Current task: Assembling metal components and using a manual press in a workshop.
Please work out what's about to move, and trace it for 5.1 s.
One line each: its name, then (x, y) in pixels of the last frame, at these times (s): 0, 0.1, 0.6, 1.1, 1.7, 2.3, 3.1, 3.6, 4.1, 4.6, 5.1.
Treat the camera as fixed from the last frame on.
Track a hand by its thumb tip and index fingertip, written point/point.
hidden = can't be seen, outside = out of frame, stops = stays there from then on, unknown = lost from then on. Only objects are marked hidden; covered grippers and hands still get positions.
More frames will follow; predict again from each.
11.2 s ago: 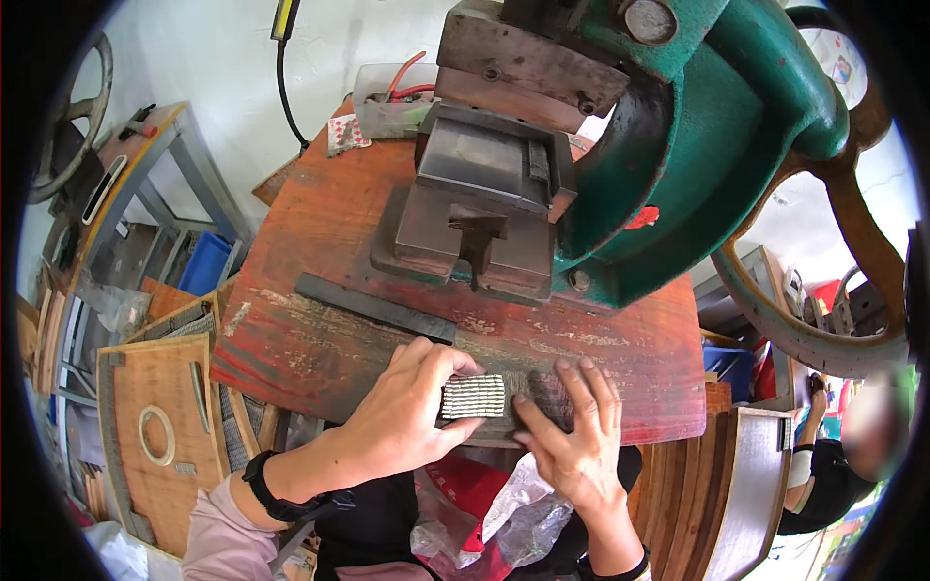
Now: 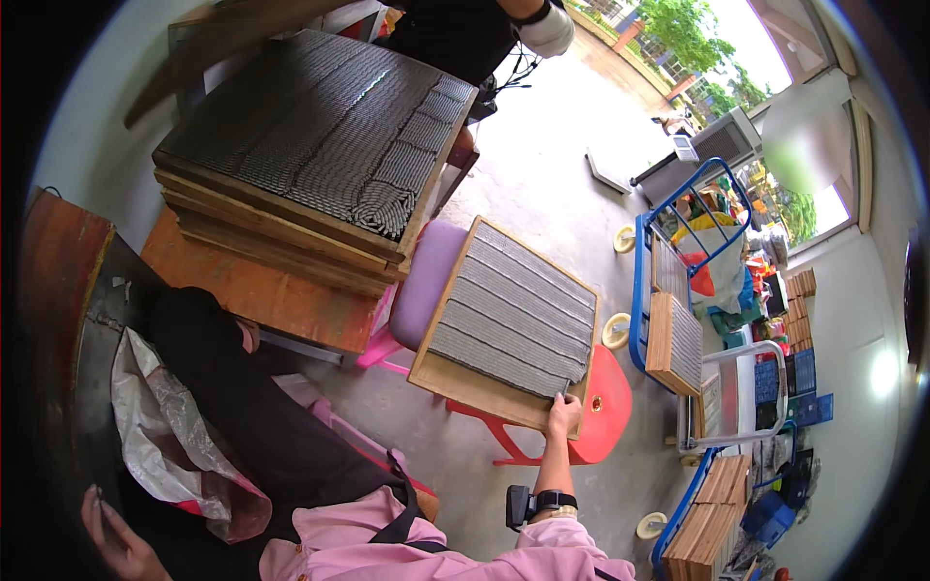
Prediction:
silver metal link band: (565, 389) (569, 386) (236, 411) (138, 477) (127, 507) outside hidden hidden hidden hidden hidden
right hand: (558, 391)/(562, 395) (567, 387)/(570, 390) (262, 412)/(252, 400) (147, 458)/(132, 454) (146, 501)/(117, 518) unknown

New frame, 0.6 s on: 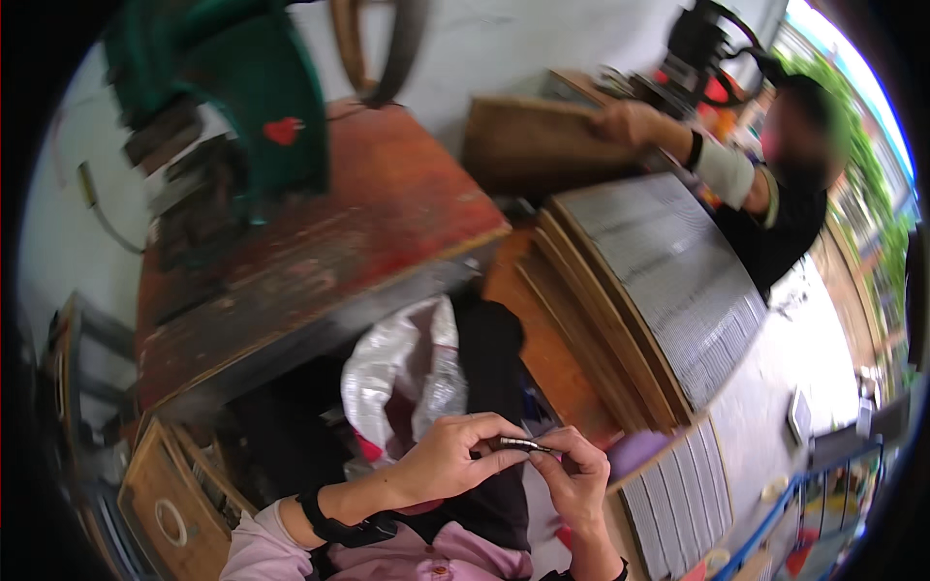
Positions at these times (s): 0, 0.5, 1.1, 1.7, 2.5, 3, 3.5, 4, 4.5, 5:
silver metal link band: (519, 443) (374, 407) (319, 403) (201, 507) (162, 476) (241, 342) (238, 350) (239, 345) (236, 346) (243, 340)
round steel rod: hidden (171, 467) (171, 467) (171, 467) (176, 470) (275, 326) (208, 324) (207, 315) (217, 325) (196, 309)
left hand: (518, 462)/(523, 433) (370, 414)/(367, 393) (321, 414)/(329, 401) (202, 512)/(200, 503) (166, 485)/(156, 482) (242, 358)/(219, 345) (246, 360)/(223, 351) stops
right hand: (531, 456)/(536, 445) (399, 404)/(394, 392) (346, 418)/(301, 400) (196, 472)/(188, 459) (187, 490)/(186, 485) (272, 333)/(278, 323) (209, 348)/(195, 319) (211, 348)/(193, 317) (222, 349)/(204, 325) (201, 334)/(192, 313)

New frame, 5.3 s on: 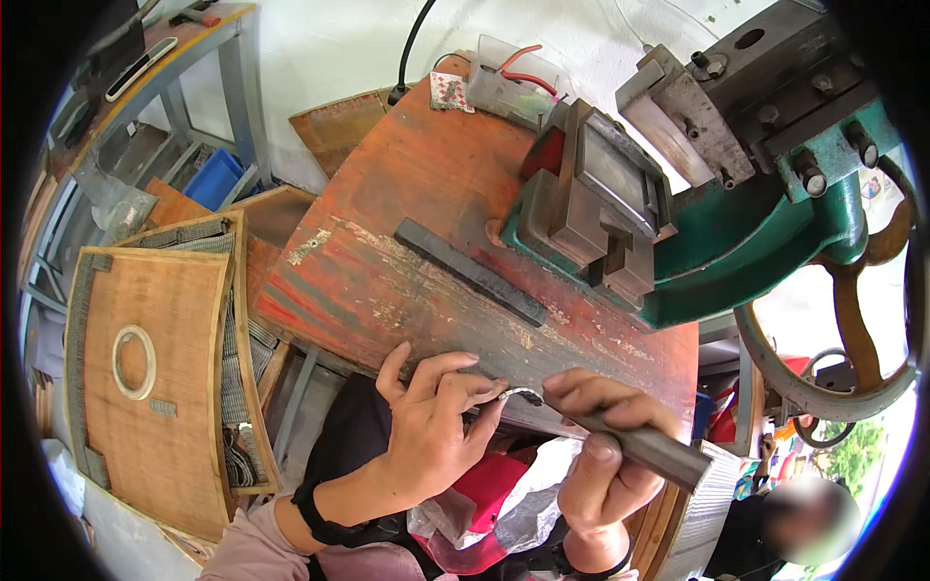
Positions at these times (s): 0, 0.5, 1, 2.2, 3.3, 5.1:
silver metal link band: (516, 392) (493, 390) (515, 389) (511, 397) (493, 392) hidden
round steel rod: (642, 444) (563, 403) (636, 426) (597, 454) (585, 412) hidden
left hand: (492, 404)/(485, 386) (491, 403)/(486, 381) (494, 400)/(485, 379) (483, 397)/(487, 402) (490, 403)/(484, 389) (271, 269)/(264, 246)
right hand: (572, 425)/(584, 404) (518, 403)/(537, 383) (550, 401)/(563, 382) (585, 448)/(579, 432) (559, 378)/(545, 408) (531, 529)/(533, 517)

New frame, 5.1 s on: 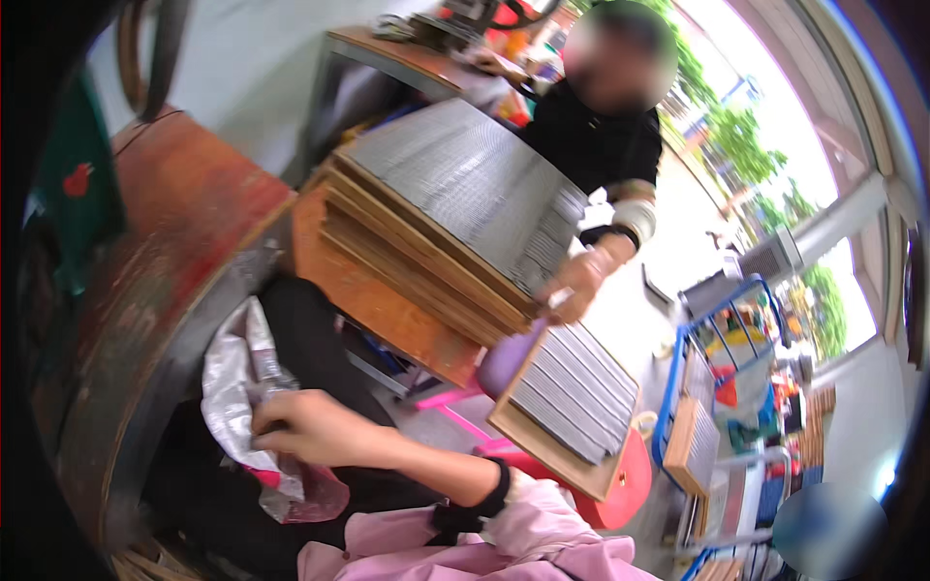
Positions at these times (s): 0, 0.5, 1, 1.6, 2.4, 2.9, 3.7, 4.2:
stack of silver metal link bands: hidden hidden hidden hidden hidden hidden (114, 382) (45, 343)
right hand: (269, 443)/(266, 430) (597, 468)/(597, 470) (594, 455)/(591, 461) (327, 400)/(316, 392) (189, 490)/(177, 486) (195, 476)/(178, 474) (136, 397)/(90, 321) (69, 350)/(42, 265)

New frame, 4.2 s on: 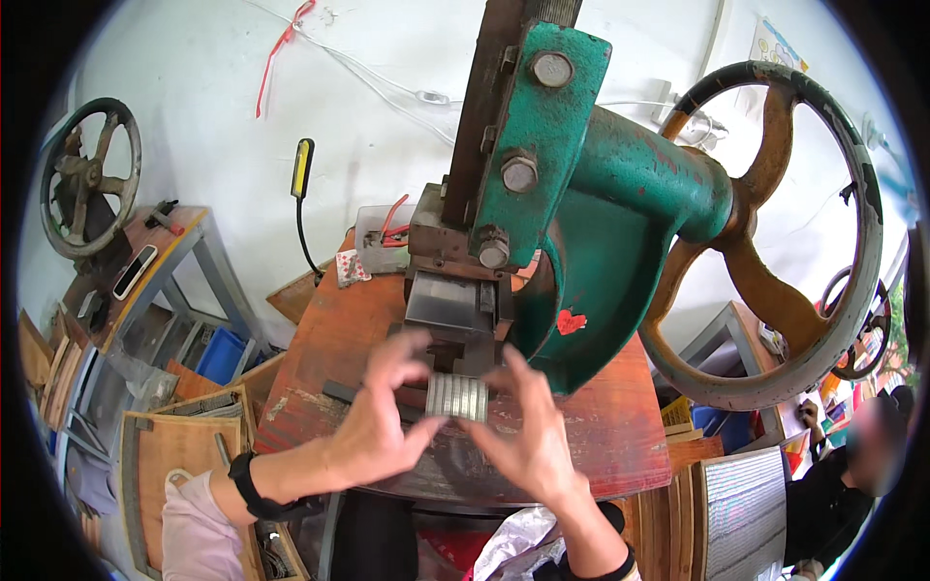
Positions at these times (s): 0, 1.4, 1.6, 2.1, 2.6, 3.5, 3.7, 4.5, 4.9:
long dark flat bar: (381, 404) (416, 289) (426, 294) stops
stack of silver metal link bands: (456, 397) (455, 278) (458, 279) (453, 278) (456, 282) stops
silver metal link band: hidden hidden hidden hidden hidden (342, 333) (396, 505) (443, 545) (445, 548)
left hand: (440, 420)/(416, 339) (430, 300)/(405, 274) (439, 302)/(426, 275) (419, 274)/(387, 257) (430, 277)/(399, 248) (320, 340)/(324, 331) (374, 497)/(382, 490) (441, 552)/(436, 530) (437, 555)/(434, 535)
right hand: (469, 422)/(506, 349) (526, 440)/(542, 415) (529, 447)/(537, 430) (531, 447)/(535, 434) (534, 445)/(536, 436) (545, 448)/(545, 441) (461, 508)/(468, 481) (454, 551)/(454, 541) (454, 553)/(452, 542)

